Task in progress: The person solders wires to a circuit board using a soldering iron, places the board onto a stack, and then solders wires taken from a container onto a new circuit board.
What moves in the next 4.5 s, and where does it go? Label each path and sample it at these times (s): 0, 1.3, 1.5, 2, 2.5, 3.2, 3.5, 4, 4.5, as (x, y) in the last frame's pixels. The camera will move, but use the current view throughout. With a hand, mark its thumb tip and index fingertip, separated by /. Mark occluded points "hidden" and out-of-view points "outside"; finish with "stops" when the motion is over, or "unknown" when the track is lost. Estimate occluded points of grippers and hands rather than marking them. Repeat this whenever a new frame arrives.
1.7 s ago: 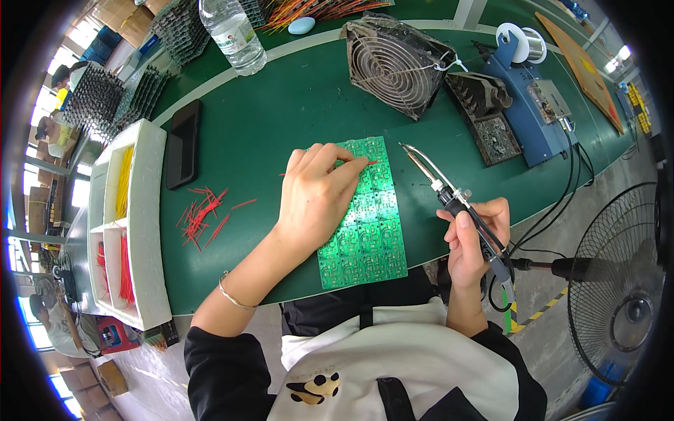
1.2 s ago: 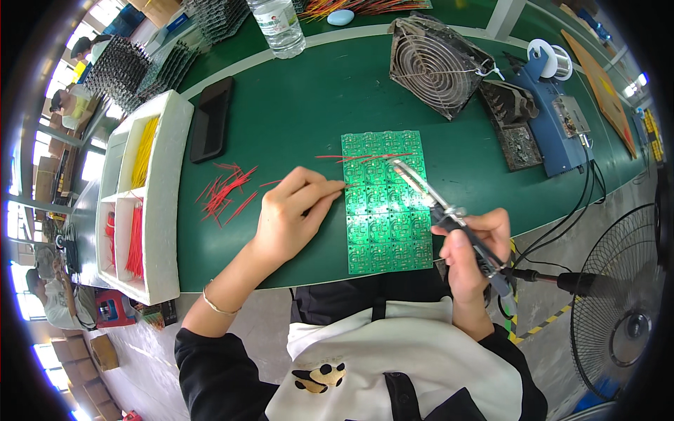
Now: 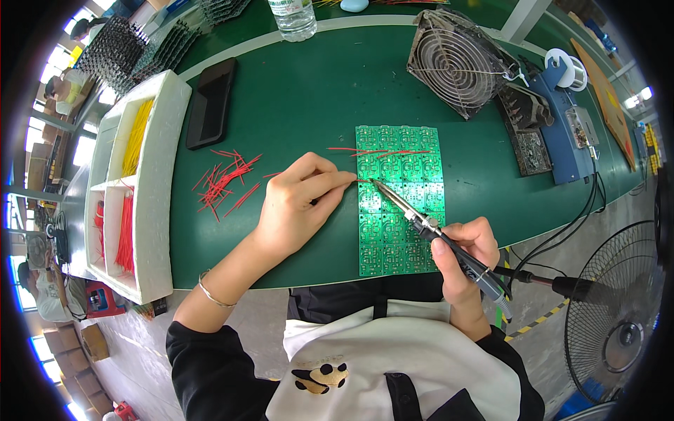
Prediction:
soldering iron with solder feeder: (432, 233) (430, 235) (438, 231) (462, 202) (434, 194) (465, 210) (448, 222) (438, 227) (436, 229)
short red wire: (354, 180) (354, 179) (354, 179) (334, 191) stops
short red wire: (241, 200) (241, 200) (241, 200) (241, 196) (241, 193) (331, 193) (354, 188) stops
left hand: (340, 187)/(349, 177) (337, 183)/(349, 174) (337, 183)/(350, 174) (299, 182)/(299, 160) (234, 199)/(230, 194) (318, 203)/(319, 196) (337, 205)/(348, 192) (335, 209)/(345, 196) (335, 212)/(347, 196)
right hand: (433, 241)/(447, 236) (434, 242)/(449, 240) (445, 241)/(459, 236) (469, 214)/(473, 205) (442, 199)/(448, 192) (477, 216)/(479, 207) (455, 232)/(463, 221) (444, 239)/(454, 235) (441, 238)/(454, 236)

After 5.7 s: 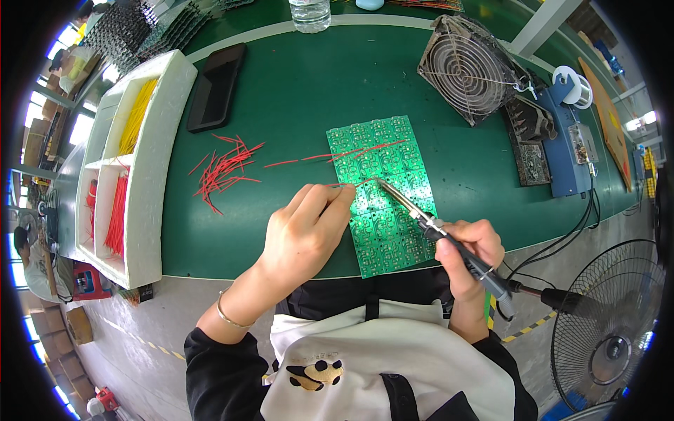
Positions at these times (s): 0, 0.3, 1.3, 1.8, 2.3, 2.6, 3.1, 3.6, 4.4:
soldering iron with solder feeder: (437, 234) (470, 217) (440, 218) (441, 220) (438, 219) (441, 220) (451, 213) (586, 233) (561, 224)
short red wire: (359, 184) (354, 186) (357, 186) (358, 187) (357, 186) (357, 187) (356, 187) (345, 199) (345, 199)
right hand: (441, 243)/(451, 239) (476, 230)/(485, 220) (451, 223)/(462, 228) (456, 225)/(466, 228) (450, 225)/(463, 230) (455, 225)/(465, 228) (462, 221)/(472, 221) (584, 241)/(579, 248) (557, 225)/(558, 230)

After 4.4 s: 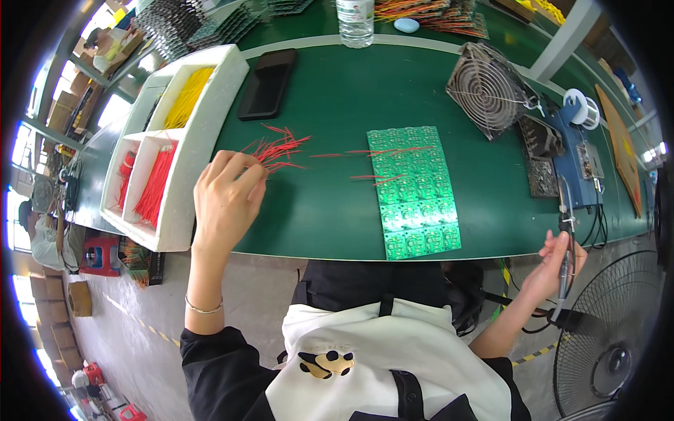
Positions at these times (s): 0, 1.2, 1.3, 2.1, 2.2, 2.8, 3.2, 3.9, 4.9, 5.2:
soldering iron with solder feeder: (568, 234) (470, 219) (469, 220) (468, 222) (468, 222) (467, 217) (504, 214) (504, 222) (479, 219) (476, 218)
short red wire: (268, 169) (417, 172) (417, 173) (415, 176) (415, 176) (414, 176) (414, 175) (397, 183) stops
short red wire: hidden hidden hidden hidden hidden hidden hidden (300, 165) (424, 177) (423, 169)
left hand: (260, 179)/(259, 178) (398, 183)/(411, 174) (399, 186)/(412, 177) (402, 188)/(410, 181) (402, 188)/(409, 181) (404, 186)/(405, 186) (398, 186)/(405, 177) (294, 176)/(297, 168) (413, 179)/(419, 176) (413, 178)/(418, 171)
right hand: (564, 234)/(565, 240) (477, 222)/(483, 227) (478, 223)/(483, 229) (474, 225)/(481, 228) (474, 226)/(481, 229) (472, 225)/(481, 228) (513, 221)/(515, 221) (501, 230)/(514, 223) (483, 226)/(490, 227) (478, 226)/(487, 226)

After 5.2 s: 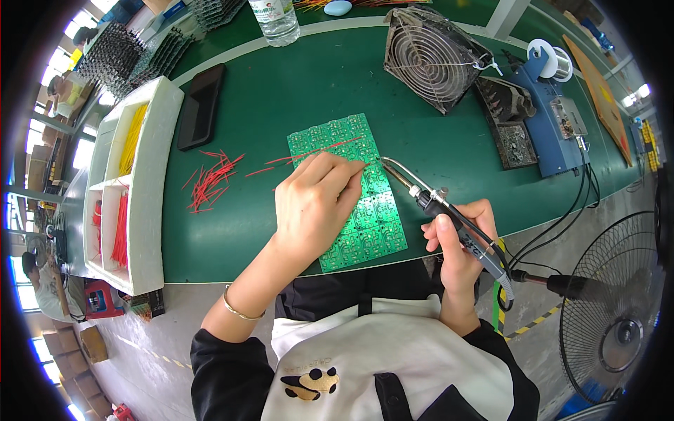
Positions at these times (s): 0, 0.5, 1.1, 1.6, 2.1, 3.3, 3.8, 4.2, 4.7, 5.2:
soldering iron with solder feeder: (435, 208) (432, 210) (430, 211) (430, 211) (438, 209) (443, 225) (410, 240) (398, 246) stops
short red wire: hidden hidden hidden hidden hidden (230, 201) (311, 216) stops
left hand: (356, 176)/(359, 168) (351, 179)/(357, 168) (352, 177)/(358, 169) (353, 177)/(358, 167) (354, 178)/(359, 168) (222, 205)/(219, 207) (298, 227)/(301, 220) (294, 232)/(296, 221) (295, 232)/(297, 222) unknown
right hand: (438, 218)/(451, 215) (438, 217)/(448, 218) (434, 220)/(447, 220) (435, 221)/(448, 220) (444, 218)/(455, 216) (450, 234)/(458, 225) (416, 246)/(431, 239) (403, 255)/(420, 246) stops

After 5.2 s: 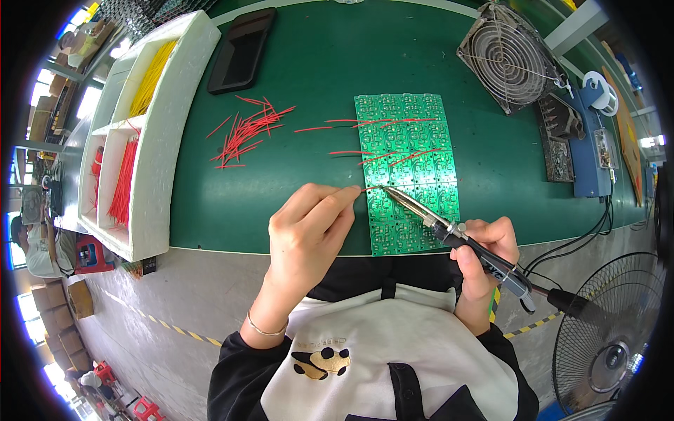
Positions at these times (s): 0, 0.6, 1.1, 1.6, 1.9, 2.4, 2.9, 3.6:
soldering iron with solder feeder: (454, 239) (453, 238) (469, 235) (474, 227) (498, 207) (507, 223) (481, 231) (478, 236)
short red wire: (313, 129) (313, 129) (313, 129) (313, 129) (313, 129) (306, 135) (387, 193) (388, 188)
right hand: (459, 246)/(473, 241) (457, 246)/(471, 240) (479, 244)/(489, 234) (459, 235)/(482, 217) (484, 226)/(506, 200) (508, 242)/(517, 217) (484, 243)/(494, 222) (482, 245)/(499, 237)

